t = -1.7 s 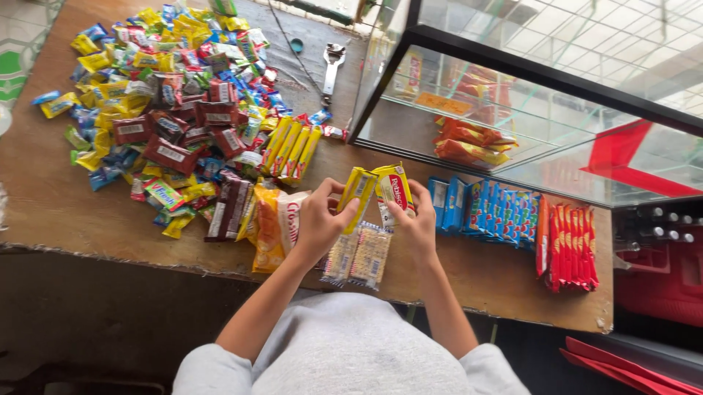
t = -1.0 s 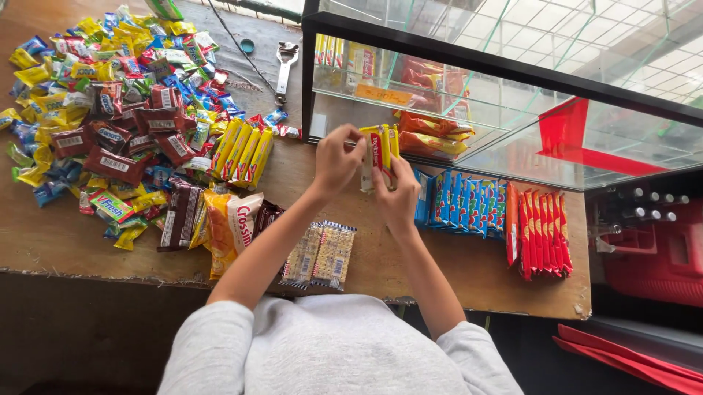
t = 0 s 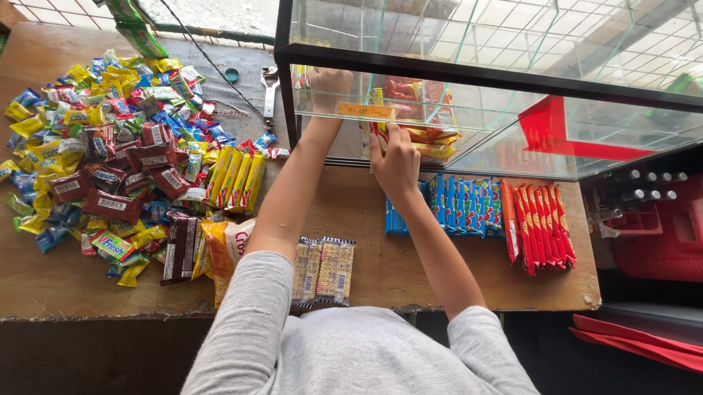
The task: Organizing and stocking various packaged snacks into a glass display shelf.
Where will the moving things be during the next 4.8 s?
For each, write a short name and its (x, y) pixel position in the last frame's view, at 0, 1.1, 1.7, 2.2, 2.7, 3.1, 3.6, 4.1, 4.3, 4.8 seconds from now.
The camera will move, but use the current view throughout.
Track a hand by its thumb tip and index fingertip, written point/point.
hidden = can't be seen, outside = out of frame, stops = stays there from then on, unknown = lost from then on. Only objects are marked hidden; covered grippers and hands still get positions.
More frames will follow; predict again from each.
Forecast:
bunch of yellow Rebisco packs: (245, 181) (245, 181) (245, 181) (245, 181) (245, 181) (245, 181) (245, 181) (242, 190) (248, 193) (179, 241)
left hand: (339, 71)/(336, 77) (337, 98)/(332, 74) (339, 82)/(337, 76) (350, 96)/(341, 77) (352, 213)/(346, 196) (213, 232)/(207, 221) (124, 265)/(124, 259) (125, 266)/(126, 257) (136, 263)/(137, 255) (144, 251)/(142, 229)
right hand: (372, 135)/(387, 126) (354, 98)/(359, 73) (333, 85)/(341, 65) (333, 85)/(342, 73) (334, 107)/(345, 61) (324, 131)/(334, 104) (221, 199)/(233, 178) (223, 199)/(246, 180) (238, 199)/(254, 177) (180, 239)/(181, 215)

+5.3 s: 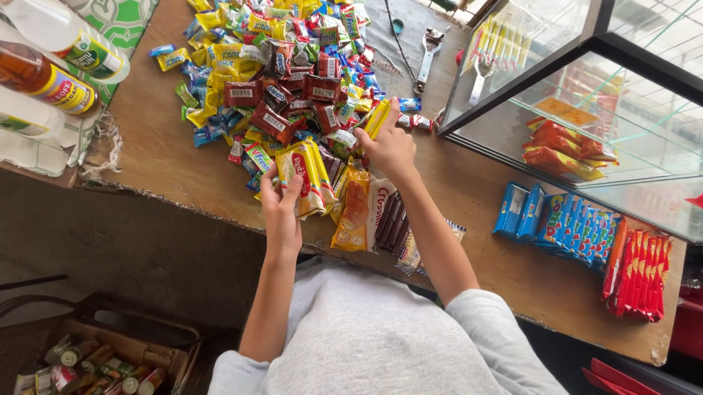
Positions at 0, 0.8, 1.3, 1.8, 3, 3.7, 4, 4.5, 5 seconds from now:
bunch of yellow Rebisco packs: (304, 178) (417, 192) (485, 219) (469, 220) (447, 210) (455, 196) (466, 193) (541, 155) hidden
bunch of yellow Rebisco packs: (376, 121) (479, 179) (543, 213) (538, 212) (529, 86) hidden hidden hidden hidden
left hand: (293, 176)/(281, 162) (427, 198)/(413, 175) (480, 223)/(494, 205) (484, 225)/(501, 212) (458, 207)/(462, 201) (463, 193)/(471, 189) (484, 193)/(478, 176) (508, 208)/(486, 167) (486, 215)/(472, 190)
right hand: (357, 129)/(401, 96) (511, 202)/(514, 166) (580, 220)/(547, 214) (586, 221)/(543, 203) (522, 102)/(541, 79) (531, 98)/(556, 63) (517, 176)/(517, 157) (544, 176)/(569, 149) (523, 117)/(531, 119)

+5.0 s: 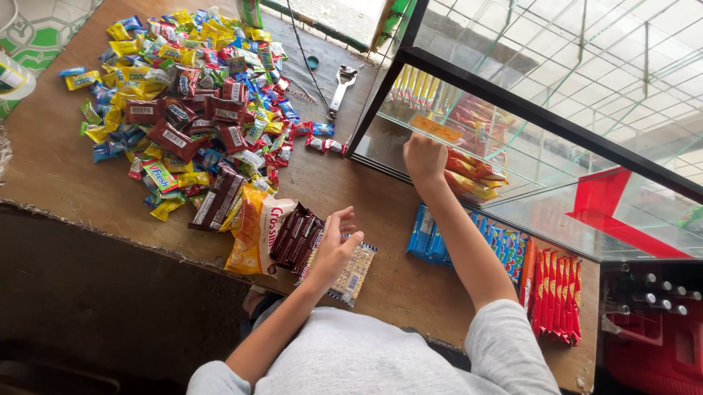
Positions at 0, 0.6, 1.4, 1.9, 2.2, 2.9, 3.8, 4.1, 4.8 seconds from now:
clear-wrapped cracker packs: (346, 271) (346, 271) (346, 271) (346, 271) (346, 271) (346, 271) (346, 271) (329, 260) (365, 258)
left hand: (361, 234)/(352, 210) (370, 238)/(369, 218) (367, 235)/(366, 217) (370, 237)/(371, 221) (366, 240)/(368, 225) (359, 238)/(361, 224) (273, 227)/(276, 217) (314, 247)/(311, 239) (353, 282)/(352, 251)
right hand: (411, 142)/(418, 143) (408, 142)/(413, 117) (414, 111)/(423, 98) (417, 109)/(425, 93) (423, 107)/(431, 84) (408, 109)/(416, 94) (375, 190)/(390, 163) (324, 299)/(355, 241) (356, 274)/(378, 253)

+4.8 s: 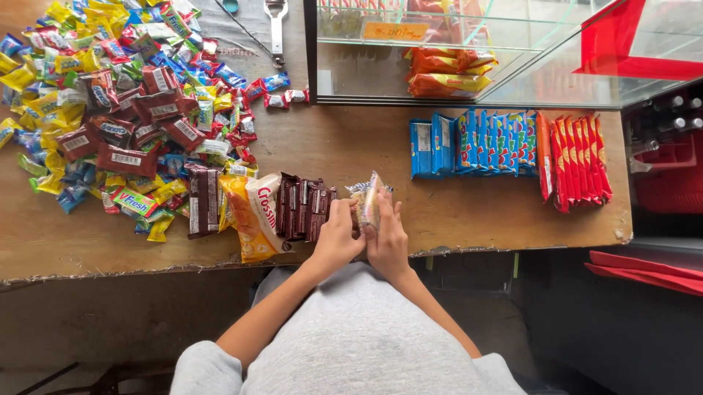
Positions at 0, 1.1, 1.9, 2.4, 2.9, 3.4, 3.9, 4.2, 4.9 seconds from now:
clear-wrapped cracker packs: (369, 205) (388, 204) (370, 209) stops
stack of blue Combi packs: (443, 145) (443, 145) (443, 145) (449, 142) (478, 178) (468, 183) (455, 192) (460, 187) (367, 64)
left hand: (367, 232)/(355, 202) (396, 221)/(380, 180) (366, 218)/(366, 202) (453, 154)/(424, 130) (498, 224)/(512, 227) (478, 213)/(476, 209) (442, 220)/(437, 218) (467, 224)/(459, 208) (369, 88)/(381, 50)
right hand: (367, 223)/(380, 195) (442, 205)/(440, 187) (468, 167)/(476, 153) (482, 162)/(494, 148) (476, 171)/(484, 162) (499, 207)/(488, 159) (486, 177)/(443, 165) (483, 176)/(440, 177) (422, 178)/(414, 150)

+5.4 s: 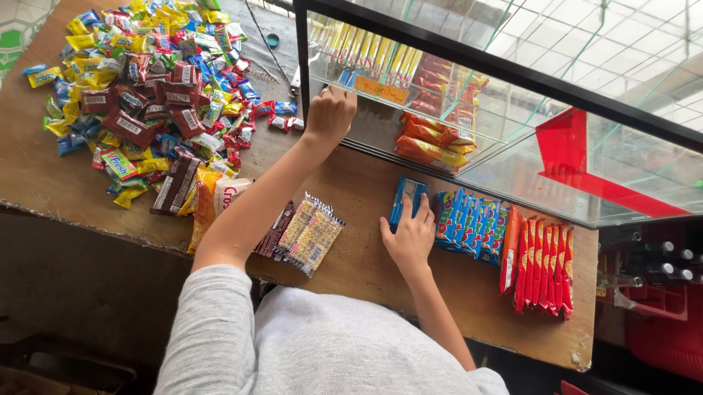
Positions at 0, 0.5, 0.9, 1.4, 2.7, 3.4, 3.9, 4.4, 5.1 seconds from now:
stack of blue Combi packs: (343, 84) (332, 80) (325, 100) (315, 84) (321, 86) (315, 97) stops
blue Combi wafer pack: (408, 202) (408, 202) (408, 202) (402, 199) (383, 187) (405, 190) (385, 180) (381, 191) (344, 80)
left hand: (340, 108)/(340, 102) (335, 97)/(331, 100) (351, 88)/(349, 64) (328, 111)/(329, 97) (332, 137)/(326, 120) (401, 232)/(407, 229) (385, 221)/(407, 221) (372, 186)/(383, 172) (343, 98)/(341, 104)
right hand: (384, 219)/(407, 195) (382, 221)/(407, 192) (382, 222)/(406, 196) (387, 222)/(408, 196) (384, 220)/(384, 196) (422, 210)/(430, 185) (414, 197)/(401, 174) (402, 198)/(386, 196) (414, 220)/(404, 209)

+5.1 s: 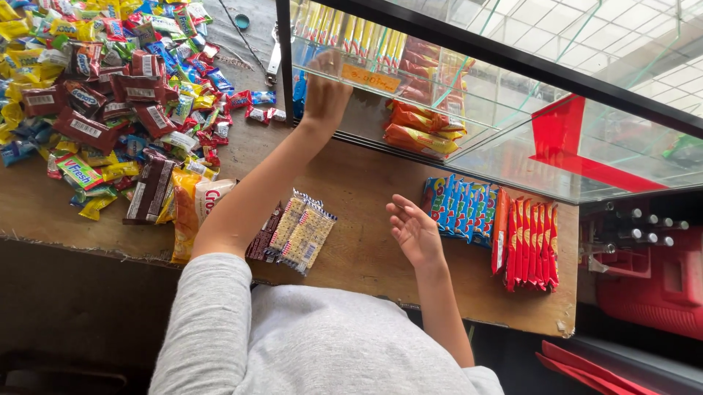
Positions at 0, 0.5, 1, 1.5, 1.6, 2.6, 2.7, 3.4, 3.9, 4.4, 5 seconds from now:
blue Combi wafer pack: (324, 68) (311, 82) (307, 92) stops
blue Combi wafer pack: (436, 202) (436, 202) (411, 200) (364, 180) (357, 167) (300, 96) (301, 93) (312, 92) stops
blue Combi wafer pack: hidden hidden (426, 202) (426, 202) (426, 202) (426, 202) (426, 202) (426, 202) (417, 196) (392, 215) (336, 112)
left hand: (323, 87)/(321, 93) (318, 115)/(318, 100) (351, 190)/(353, 183) (334, 201)/(340, 190) (326, 195)/(331, 183) (282, 179)/(286, 168) (281, 179)/(284, 169) (318, 180)/(324, 164) (380, 227)/(392, 206) (380, 228)/(382, 220) (330, 141)/(326, 139)
right hand: (408, 209)/(395, 198) (421, 219)/(446, 206) (405, 211)/(422, 211) (371, 196)/(383, 195) (365, 182)/(378, 183) (302, 120)/(319, 94) (305, 123)/(312, 99) (404, 204)/(422, 191) (402, 213)/(418, 212) (416, 223)/(444, 215) (407, 218)/(430, 208)

